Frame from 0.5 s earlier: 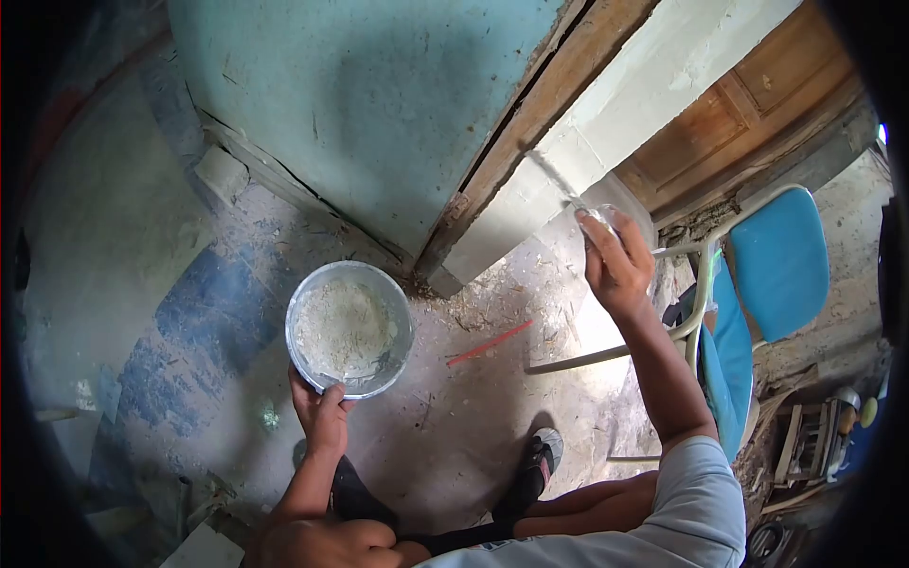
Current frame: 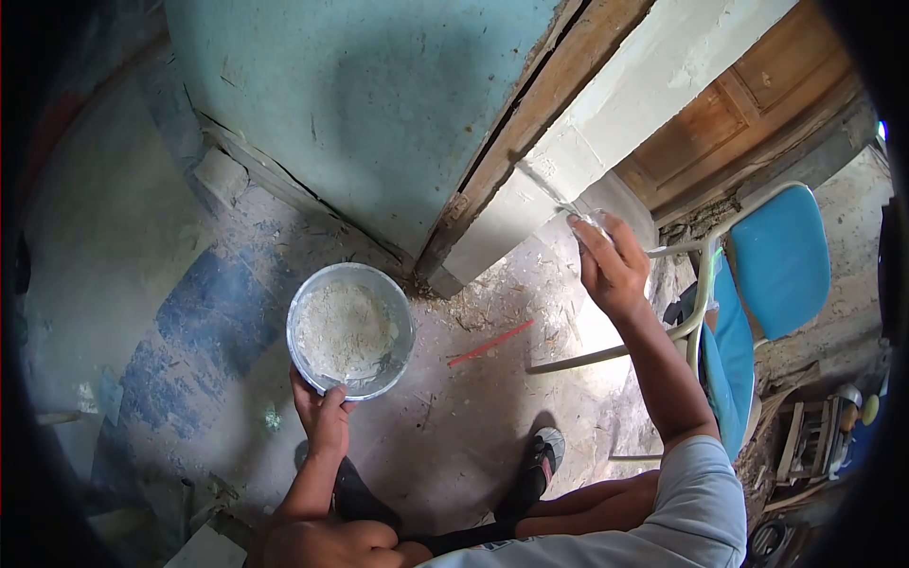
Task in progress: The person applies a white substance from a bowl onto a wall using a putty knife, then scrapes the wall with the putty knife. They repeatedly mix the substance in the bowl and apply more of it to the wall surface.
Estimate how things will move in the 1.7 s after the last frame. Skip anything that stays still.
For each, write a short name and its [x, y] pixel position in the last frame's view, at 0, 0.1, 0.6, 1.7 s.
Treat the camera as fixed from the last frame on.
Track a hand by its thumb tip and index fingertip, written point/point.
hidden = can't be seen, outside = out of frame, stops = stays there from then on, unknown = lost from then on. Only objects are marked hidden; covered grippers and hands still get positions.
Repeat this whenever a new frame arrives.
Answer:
metal putty knife: [565, 204] [567, 202] [611, 179] [521, 233]
right hand: [585, 238]/[573, 222] [587, 236]/[580, 220] [621, 217]/[620, 196] [546, 259]/[535, 245]

